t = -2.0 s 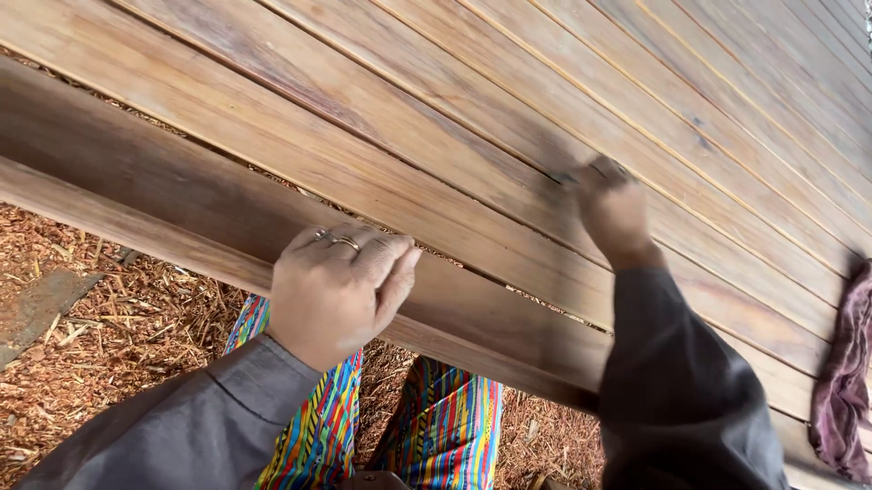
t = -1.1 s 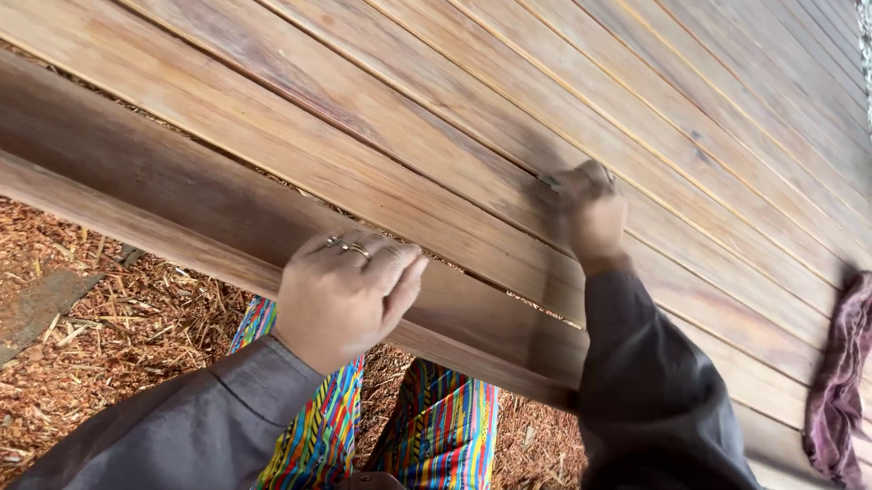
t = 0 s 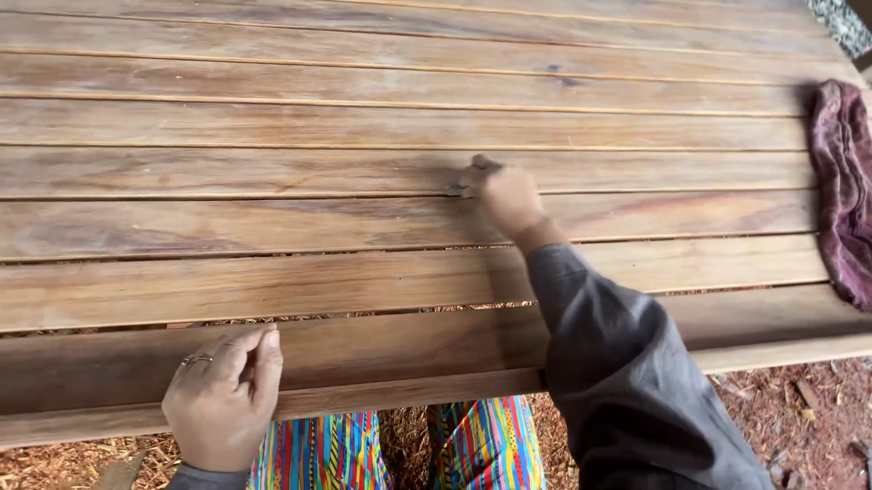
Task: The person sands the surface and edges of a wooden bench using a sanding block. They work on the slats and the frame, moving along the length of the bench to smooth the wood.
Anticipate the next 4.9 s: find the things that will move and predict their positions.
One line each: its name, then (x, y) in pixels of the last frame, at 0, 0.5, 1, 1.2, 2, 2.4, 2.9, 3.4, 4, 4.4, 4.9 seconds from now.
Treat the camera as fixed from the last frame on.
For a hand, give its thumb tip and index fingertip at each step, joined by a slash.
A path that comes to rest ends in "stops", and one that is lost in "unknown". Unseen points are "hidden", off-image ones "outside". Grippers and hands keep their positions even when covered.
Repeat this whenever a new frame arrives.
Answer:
small folded gray-green sandpaper: (458, 191) (462, 188) (551, 179) (492, 187) (522, 185) (513, 183) (517, 182) (493, 186) (424, 201) (427, 196) (416, 193)
left hand: (267, 333)/(266, 330) (260, 333)/(259, 330) (252, 331)/(250, 329) (257, 331)/(257, 331) (388, 171)/(385, 173) (402, 188)/(399, 186) (306, 238)/(272, 187) (305, 240)/(278, 185) (415, 194)/(409, 190) (420, 198)/(416, 197) (409, 193)/(403, 164)
right hand: (476, 191)/(463, 189) (479, 181)/(468, 179) (543, 174)/(555, 173) (501, 185)/(500, 179) (533, 184)/(526, 184) (520, 181)/(513, 180) (533, 177)/(530, 179) (500, 175)/(499, 173) (415, 199)/(426, 180) (422, 179)/(426, 197) (418, 206)/(420, 191)

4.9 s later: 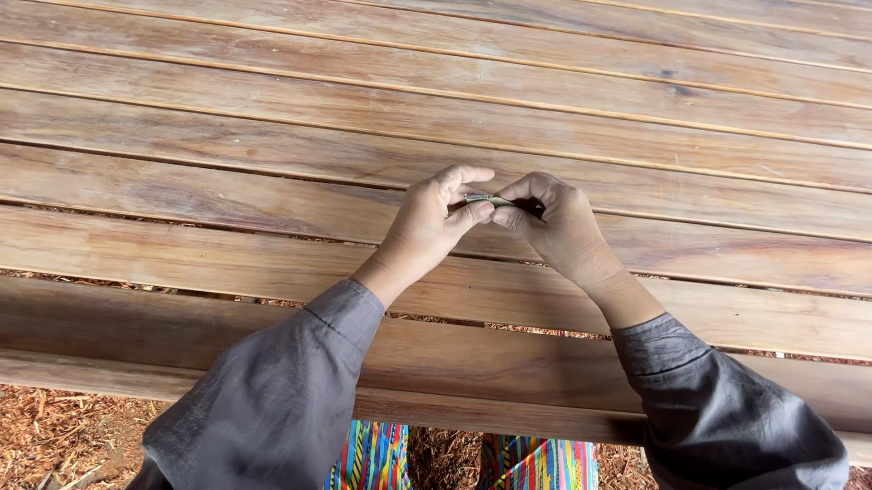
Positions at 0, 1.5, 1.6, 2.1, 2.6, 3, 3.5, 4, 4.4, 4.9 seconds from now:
small folded gray-green sandpaper: (496, 201) (559, 191) (557, 192) (556, 185) (541, 193) (611, 193) (647, 197) (597, 204) stops
left hand: (490, 202)/(488, 169) (463, 207)/(465, 189) (463, 206)/(464, 188) (462, 209)/(460, 190) (427, 219)/(416, 190) (389, 233)/(363, 173) (387, 235)/(361, 182) stops
right hand: (496, 216)/(500, 200) (554, 211)/(555, 183) (548, 214)/(551, 184) (548, 198)/(543, 179) (543, 206)/(541, 181) (611, 198)/(606, 193) (649, 203)/(643, 192) (584, 209)/(614, 206) (582, 214)/(585, 205) (591, 209)/(588, 203)

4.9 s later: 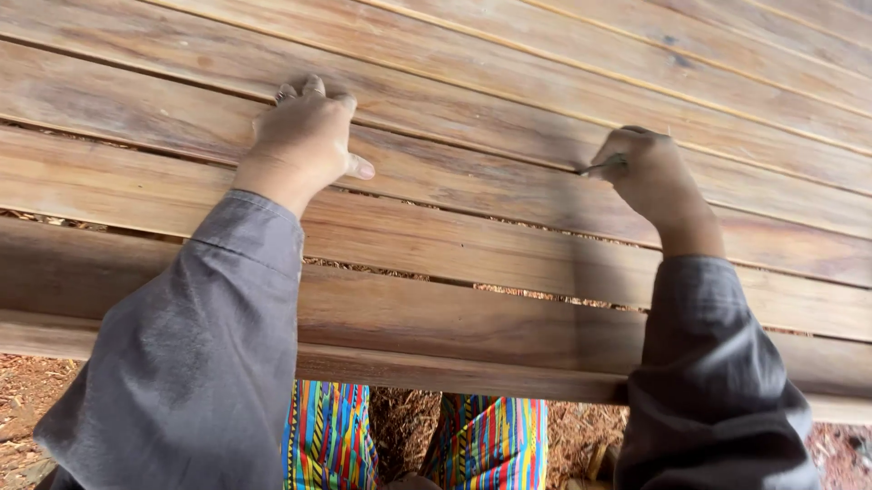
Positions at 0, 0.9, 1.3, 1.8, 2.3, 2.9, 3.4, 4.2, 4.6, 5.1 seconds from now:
small folded gray-green sandpaper: (606, 166) (643, 169) (645, 172) (673, 179) (683, 182) (657, 245) (666, 251) (676, 256) (667, 242) (642, 234)
left hand: (373, 176)/(342, 115) (375, 174)/(349, 109) (372, 174)/(350, 105) (372, 173)/(347, 110) (372, 174)/(350, 104) (378, 176)/(344, 96) (378, 178)/(348, 97) stops
right hand: (596, 173)/(595, 166) (634, 180)/(638, 172) (636, 182)/(638, 180) (669, 188)/(667, 181) (680, 185)/(683, 178) (676, 245)/(661, 251) (677, 250)/(672, 256) (659, 261)/(670, 247) (647, 248)/(661, 237) (617, 240)/(629, 231)

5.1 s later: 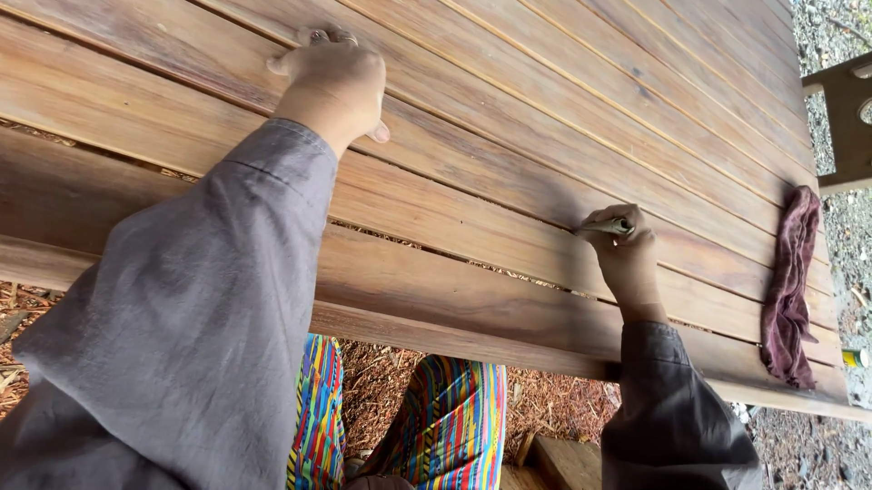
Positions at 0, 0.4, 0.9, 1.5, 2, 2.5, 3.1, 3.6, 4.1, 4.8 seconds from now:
small folded gray-green sandpaper: (606, 227) (603, 227) (614, 231) (629, 221) (547, 192) (598, 213) (576, 203) (551, 202) (515, 200) (620, 228)
left hand: (391, 142)/(362, 64) (395, 142)/(354, 49) (393, 139)/(355, 55) (391, 138)/(358, 62) (389, 142)/(361, 60) (373, 131)/(360, 76) (372, 119)/(367, 79) (374, 143)/(361, 81) (385, 146)/(360, 87) (382, 147)/(357, 76)
right hand: (585, 231)/(596, 224) (584, 230)/(592, 228) (612, 230)/(619, 225) (610, 226)/(644, 205) (565, 209)/(556, 195) (616, 224)/(597, 215) (587, 198)/(580, 183) (574, 211)/(561, 203) (525, 221)/(505, 199) (640, 254)/(618, 216)

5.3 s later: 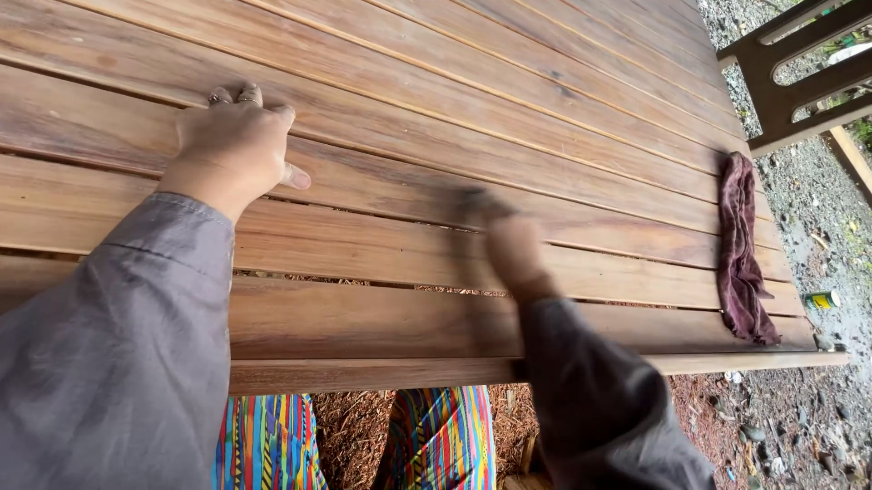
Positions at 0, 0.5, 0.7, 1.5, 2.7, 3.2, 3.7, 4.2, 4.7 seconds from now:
small folded gray-green sandpaper: (474, 204) (421, 201) (538, 209) (398, 202) (532, 236) (530, 224) (518, 215) (525, 224) (517, 216)
left hand: (315, 188)/(278, 138) (310, 190)/(276, 137) (298, 184)/(277, 125) (296, 185)/(278, 128) (294, 187)/(281, 135) (295, 187)/(279, 130) (305, 187)/(287, 131) (300, 183)/(285, 127) (309, 191)/(290, 133)
right hand: (497, 225)/(481, 196) (427, 219)/(411, 200) (542, 219)/(537, 214) (419, 219)/(414, 231) (539, 247)/(536, 246) (546, 228)/(529, 219) (534, 222)/(515, 213) (541, 243)/(521, 225) (529, 228)/(512, 216)

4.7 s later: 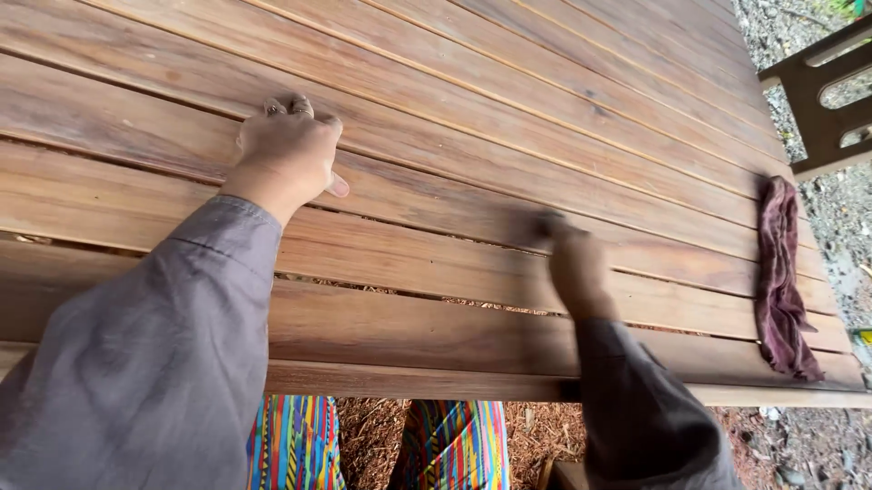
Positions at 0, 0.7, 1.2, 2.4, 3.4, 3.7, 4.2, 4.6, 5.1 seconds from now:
small folded gray-green sandpaper: (548, 225) (472, 206) (376, 181) (349, 174) (310, 175) (173, 103) (140, 103) (90, 95) (182, 102)
left hand: (346, 193)/(331, 138) (355, 188)/(344, 127) (426, 242)/(395, 157) (404, 235)/(389, 182) (352, 244)/(302, 169) (256, 157)/(145, 97) (238, 151)/(114, 97) (182, 151)/(64, 92) (239, 167)/(207, 98)
right hand: (560, 238)/(543, 225) (601, 150)/(586, 153) (604, 146)/(593, 187) (585, 143)/(576, 178) (568, 139)/(570, 189) (567, 139)/(566, 183) (567, 144)/(562, 169) (566, 144)/(565, 177) (564, 144)/(562, 186)

